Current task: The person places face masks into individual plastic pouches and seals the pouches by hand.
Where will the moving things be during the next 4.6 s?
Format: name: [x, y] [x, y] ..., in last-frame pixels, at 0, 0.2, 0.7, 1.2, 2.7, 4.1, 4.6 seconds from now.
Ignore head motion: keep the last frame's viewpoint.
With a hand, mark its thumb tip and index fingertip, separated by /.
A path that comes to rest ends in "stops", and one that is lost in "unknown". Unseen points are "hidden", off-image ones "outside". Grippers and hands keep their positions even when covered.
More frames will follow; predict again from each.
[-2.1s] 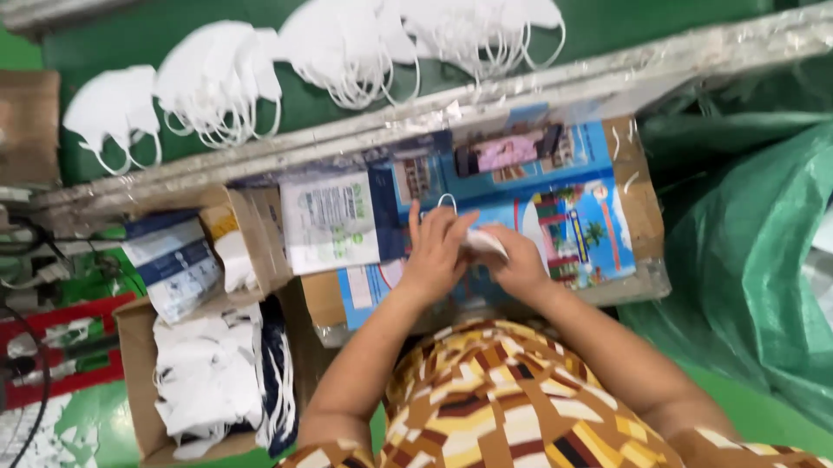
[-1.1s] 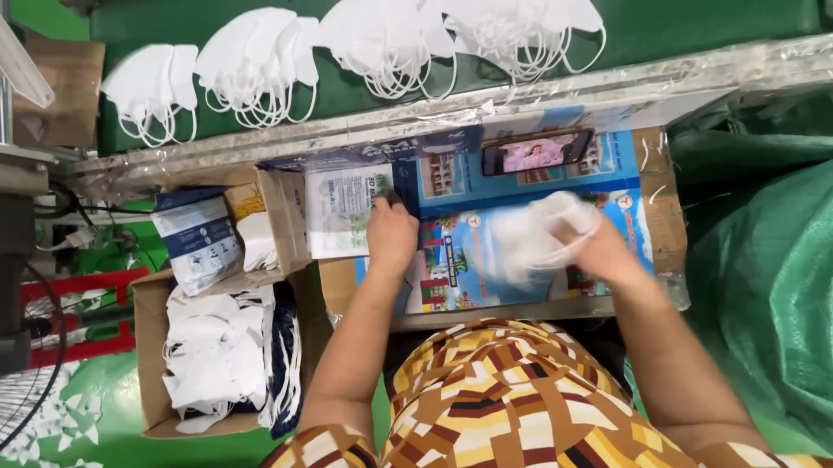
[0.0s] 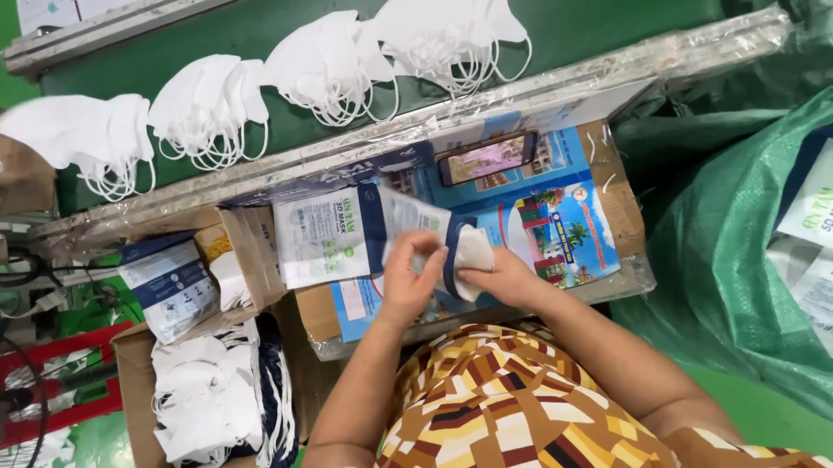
stack of white face masks: [450, 34] [450, 34] [450, 34] [450, 34] [463, 261] [465, 237] [463, 240]
white and navy plastic pouch: [423, 234] [430, 273] [442, 267] [457, 275] hidden hidden hidden
left hand: [443, 253]/[435, 242] [440, 248]/[438, 243] [423, 229]/[416, 231] [447, 255]/[448, 246] [453, 263]/[460, 245] [453, 245]/[454, 198] [439, 256]/[446, 209]
right hand: [462, 278]/[454, 269] [461, 287]/[452, 275] [468, 292]/[463, 270] [484, 265]/[477, 259] [480, 280]/[478, 246] [471, 248]/[463, 224] [471, 251]/[464, 234]

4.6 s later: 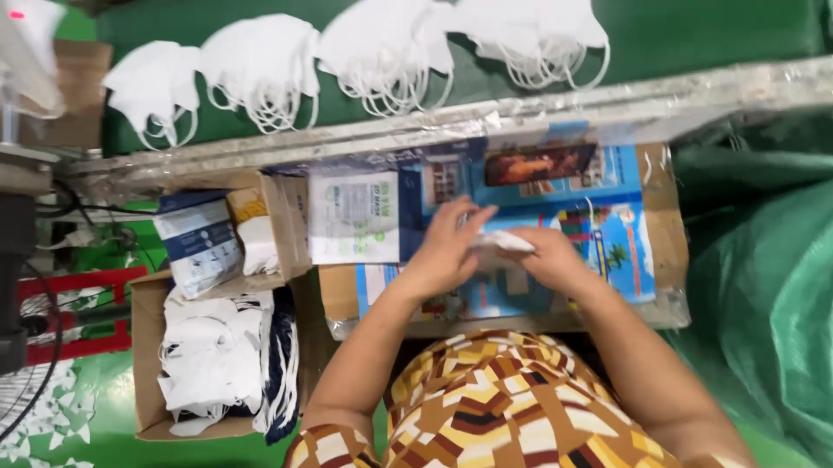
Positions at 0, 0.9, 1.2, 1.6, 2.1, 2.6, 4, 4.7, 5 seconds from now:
stack of white face masks: [502, 244] [487, 268] [522, 237] [502, 248] hidden hidden hidden hidden hidden
stack of white face masks: [531, 29] [531, 29] [531, 29] [531, 29] [531, 29] [531, 29] [519, 249] [546, 218] [500, 239]
white and navy plastic pouch: [364, 217] [391, 215] [458, 228] [475, 297] [496, 283] [499, 248] hidden hidden hidden
left hand: [473, 257]/[490, 210] [428, 220]/[421, 224] [475, 251]/[470, 245] [472, 238]/[468, 235] [500, 259]/[496, 253] [465, 204]/[465, 191] [507, 261]/[521, 202] [427, 220]/[419, 207] [428, 217]/[411, 201]
right hand: [504, 256]/[499, 238] [494, 271]/[492, 240] [505, 237]/[512, 231] [503, 274]/[493, 252] [526, 257]/[519, 220] [561, 254]/[550, 248] [500, 279]/[515, 228] [556, 232]/[556, 211] [523, 253]/[511, 234]

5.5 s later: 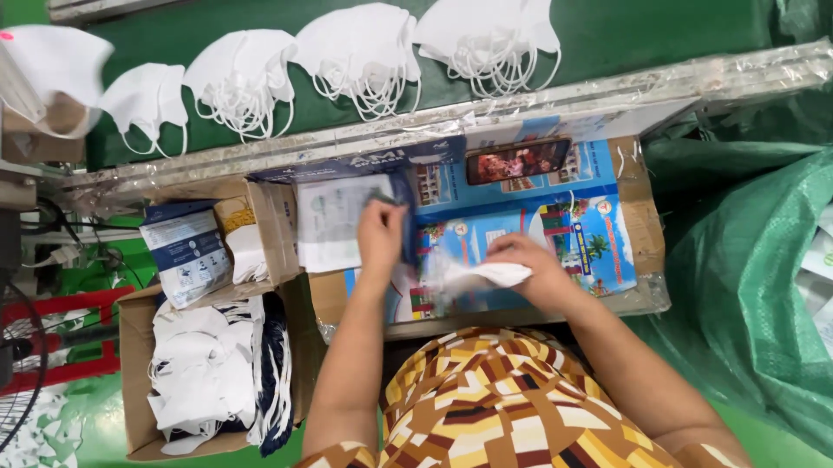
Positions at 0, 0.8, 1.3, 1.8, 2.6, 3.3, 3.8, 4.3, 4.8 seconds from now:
stack of white face masks: [482, 274] [491, 252] hidden hidden hidden hidden hidden hidden hidden
stack of white face masks: [487, 35] [487, 35] [487, 35] [487, 35] [487, 35] [487, 35] [479, 22] [501, 229] [495, 244]
white and navy plastic pouch: [358, 218] [473, 295] [481, 286] [467, 267] [480, 289] [481, 264] outside outside hidden
left hand: [400, 207]/[393, 212] [463, 241]/[460, 234] [464, 238]/[456, 237] [447, 241]/[444, 233] [480, 265]/[475, 252] [459, 237]/[461, 230] [505, 49]/[482, 18] [467, 242]/[468, 200] [471, 263]/[489, 214]
right hand: [493, 284]/[486, 264] [486, 274]/[478, 261] [490, 277]/[489, 262] [498, 274]/[492, 268] [499, 263]/[491, 253] [506, 272]/[509, 269] [600, 236]/[605, 208] [516, 241]/[517, 210] [490, 272]/[487, 228]

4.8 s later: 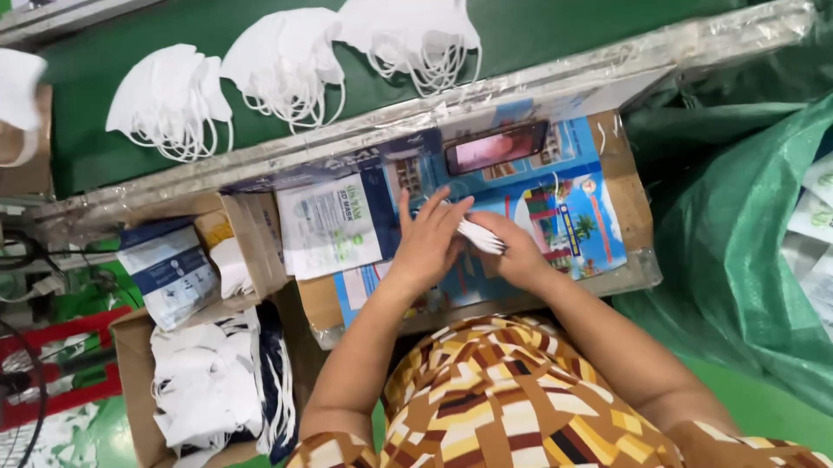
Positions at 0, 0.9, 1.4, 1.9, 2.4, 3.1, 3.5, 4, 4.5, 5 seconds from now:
stack of white face masks: [479, 235] [473, 233] [468, 218] [468, 248] [468, 255] [489, 242] [505, 239] [449, 263] [493, 240] [520, 214]
white and navy plastic pouch: [337, 224] [337, 224] [366, 204] [427, 218] [436, 235] [457, 211] [452, 219] [477, 203] [460, 264] [426, 264]
left hand: [459, 257]/[470, 206] [373, 208]/[368, 211] [398, 231]/[398, 234] [445, 237]/[438, 240] [443, 235]/[435, 238] [443, 230]/[435, 234] [421, 229]/[415, 234] [454, 245]/[444, 239] [467, 297]/[461, 290] [423, 286]/[419, 278]
right hand: [478, 264]/[471, 220] [496, 243]/[486, 216] [492, 239]/[479, 213] [455, 238]/[451, 236] [468, 254]/[459, 245] [515, 276]/[501, 259] [520, 268]/[504, 242] [483, 257]/[478, 249] [503, 264]/[492, 247] [541, 215]/[533, 202]

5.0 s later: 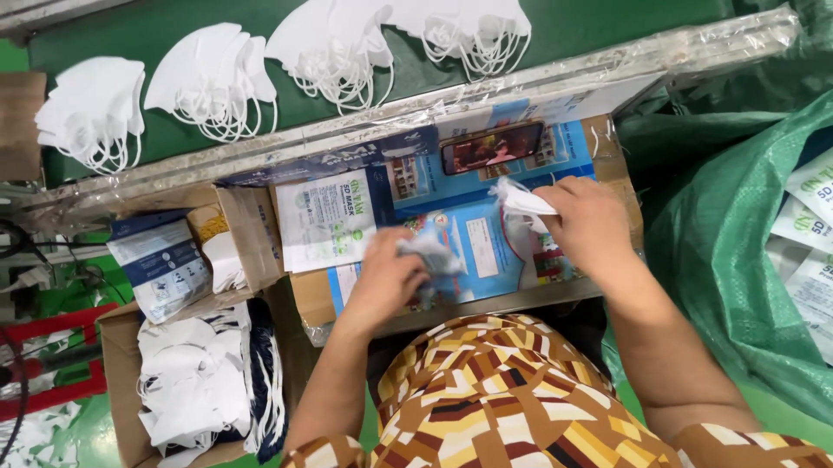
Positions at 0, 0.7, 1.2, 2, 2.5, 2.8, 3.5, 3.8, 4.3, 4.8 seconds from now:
stack of white face masks: [523, 208] [482, 260] [510, 230] [487, 247] hidden hidden hidden hidden hidden hidden
stack of white face masks: [461, 23] [461, 23] [461, 23] [461, 23] [461, 23] [461, 23] [461, 23] outside [500, 205] [492, 236]
white and navy plastic pouch: [333, 218] [452, 212] [452, 217] [461, 279] [478, 274] [460, 261] outside outside outside hidden
left hand: [423, 279]/[419, 271] [488, 241]/[478, 235] [491, 251]/[479, 251] [455, 230]/[452, 228] [482, 253]/[477, 247] [443, 218]/[436, 216] [635, 3]/outside outside [434, 226]/[433, 174] [476, 272]/[483, 206]
right hand: [543, 211]/[535, 197] [500, 261]/[500, 250] [508, 229]/[510, 219] [495, 276]/[478, 264] [491, 257]/[479, 247] [507, 261]/[502, 254] [589, 240]/[585, 213] [575, 247]/[564, 232] [514, 231]/[511, 214] [474, 268]/[490, 207]

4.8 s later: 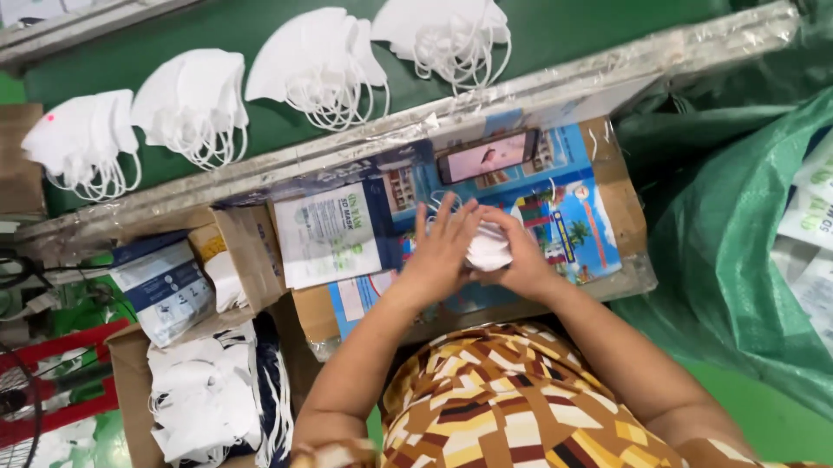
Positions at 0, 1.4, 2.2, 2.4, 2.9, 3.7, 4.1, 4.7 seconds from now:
stack of white face masks: [485, 246] [466, 240] hidden hidden hidden hidden hidden hidden
stack of white face masks: [441, 31] [441, 31] [441, 31] [441, 31] [441, 31] [441, 31] outside [475, 228]
white and navy plastic pouch: [335, 234] [392, 217] [455, 290] [470, 287] [478, 275] outside stops
left hand: [474, 278]/[477, 212] [443, 245]/[427, 240] [469, 248]/[467, 247] [449, 226]/[445, 224] [452, 229]/[452, 225] [523, 70]/[507, 20] outside [410, 237]/[386, 178]
right hand: [472, 275]/[484, 213] [463, 239]/[462, 221] [482, 290]/[468, 283] [481, 268]/[469, 259] [496, 259]/[482, 235] [600, 233]/[600, 205] [550, 243]/[539, 234] [499, 239]/[501, 215]

